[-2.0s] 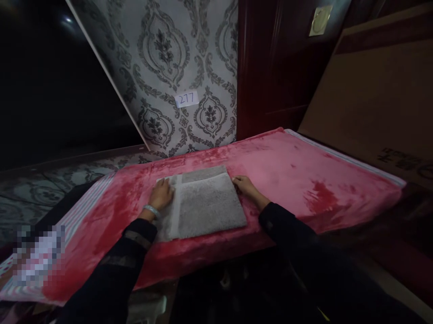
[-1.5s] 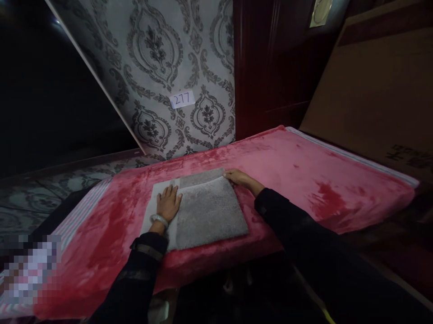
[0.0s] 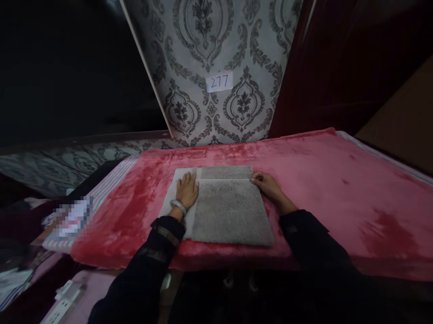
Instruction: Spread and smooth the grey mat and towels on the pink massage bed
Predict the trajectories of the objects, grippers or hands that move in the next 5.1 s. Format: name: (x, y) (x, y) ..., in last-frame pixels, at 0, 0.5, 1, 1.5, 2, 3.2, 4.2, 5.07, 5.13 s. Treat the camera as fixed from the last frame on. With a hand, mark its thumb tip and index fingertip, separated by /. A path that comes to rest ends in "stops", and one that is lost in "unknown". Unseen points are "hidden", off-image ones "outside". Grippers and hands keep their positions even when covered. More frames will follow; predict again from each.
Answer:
left hand: (196, 183)/(194, 174) (197, 184)/(194, 174) (211, 196)/(210, 182) (196, 192)/(194, 180) (194, 192)/(191, 180) (179, 192)/(173, 180) (186, 206)/(187, 197) (190, 179)/(186, 173) (187, 179)/(184, 174)
right hand: (251, 180)/(252, 181) (226, 200)/(229, 184) (229, 197)/(230, 183) (230, 196)/(230, 182) (210, 208)/(207, 193) (222, 219)/(225, 200) (240, 206)/(240, 192) (238, 177)/(244, 169) (240, 176)/(246, 169)

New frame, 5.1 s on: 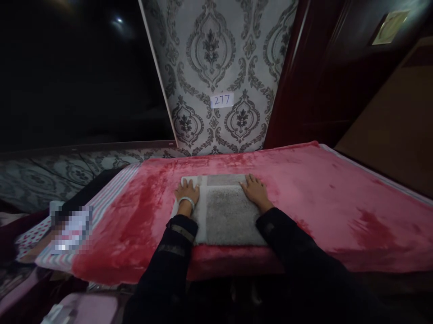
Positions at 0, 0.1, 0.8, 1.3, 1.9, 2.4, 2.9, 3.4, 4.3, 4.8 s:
grey towel with pale striped end: (219, 208) (219, 208) (221, 208) (222, 197) (228, 213) stops
left hand: (197, 186)/(191, 181) (194, 185)/(189, 181) (185, 184)/(184, 185) (188, 174)/(182, 175) (178, 216)/(182, 217) (205, 202)/(202, 189) (217, 206)/(209, 192) (205, 200)/(201, 188) (207, 201)/(202, 189) (211, 218)/(207, 203)
right hand: (241, 183)/(246, 176) (243, 182)/(248, 176) (248, 180)/(252, 178) (252, 167)/(252, 166) (278, 220)/(272, 217) (244, 198)/(242, 183) (243, 207)/(248, 193) (231, 192)/(231, 179) (256, 190)/(260, 180) (218, 233)/(223, 212)

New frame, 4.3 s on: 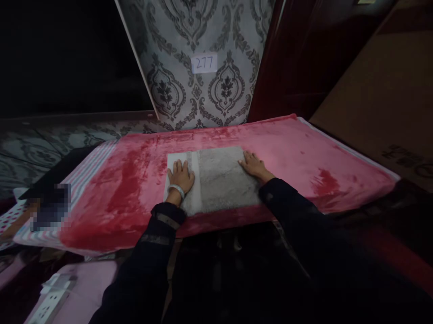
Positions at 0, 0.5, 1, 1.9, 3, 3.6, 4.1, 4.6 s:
left hand: (191, 172)/(185, 162) (196, 186)/(191, 174) (196, 187)/(192, 176) (196, 189)/(193, 177) (190, 159)/(187, 154) stops
right hand: (237, 159)/(241, 152) (202, 197)/(206, 180) (248, 196)/(251, 182) (228, 184)/(230, 170) (220, 155)/(222, 149) (241, 150)/(240, 155) (239, 152)/(242, 156) (237, 149)/(240, 153)

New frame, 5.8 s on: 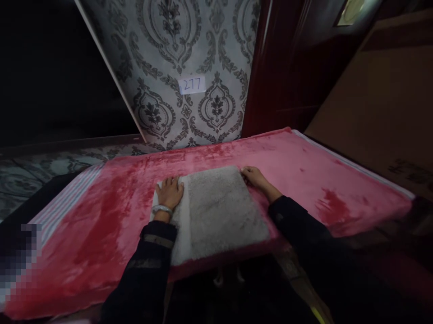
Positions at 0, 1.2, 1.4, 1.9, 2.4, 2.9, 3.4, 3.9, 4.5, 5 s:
grey towel with pale striped end: (207, 212) (209, 212) (206, 212) (204, 209) (206, 210) (205, 214) (205, 214) (203, 217) (205, 213) (224, 194)
left hand: (181, 183)/(178, 176) (183, 187)/(179, 178) (188, 202)/(182, 190) (186, 204)/(182, 190) (186, 206)/(182, 192) (148, 254)/(141, 236) (145, 273)/(136, 255) (143, 276)/(134, 259) (143, 246)/(126, 230) (183, 193)/(180, 192)
right hand: (239, 169)/(241, 176) (265, 232)/(260, 225) (261, 231)/(258, 222) (262, 226)/(262, 225) (262, 230)/(262, 230) (263, 207)/(260, 200) (208, 182)/(203, 172) (201, 186)/(200, 181) (205, 180)/(201, 173) (245, 177)/(248, 180)

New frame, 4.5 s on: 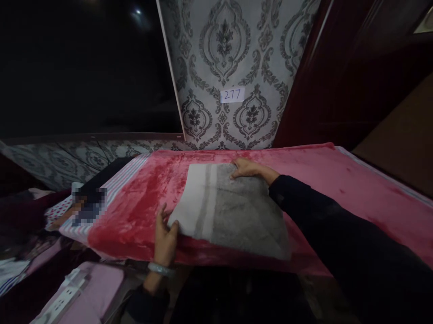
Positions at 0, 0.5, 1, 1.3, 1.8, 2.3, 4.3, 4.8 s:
grey towel with pale striped end: (229, 207) (248, 195) (244, 182) (245, 200) (239, 197) (243, 195) (238, 196) (237, 196)
left hand: (177, 219)/(166, 204) (211, 186)/(209, 184) (214, 165)/(215, 161) (213, 185)/(213, 179) (212, 183)/(215, 182) (211, 181)/(211, 180) (207, 198)/(206, 198) (214, 178)/(211, 179)
right hand: (232, 179)/(230, 171) (272, 183)/(275, 187) (272, 168)/(267, 166) (275, 196)/(271, 188) (260, 185)/(256, 180) (269, 190)/(267, 182) (268, 211)/(263, 208) (262, 183)/(259, 180)

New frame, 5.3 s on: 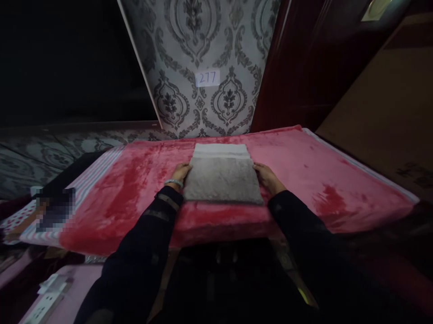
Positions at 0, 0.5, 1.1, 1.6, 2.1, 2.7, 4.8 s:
left hand: (196, 166)/(195, 163) (197, 194)/(196, 190) (193, 194)/(191, 186) (189, 199)/(194, 183) (189, 199)/(192, 184) (185, 199)/(192, 185) (196, 152)/(194, 158)

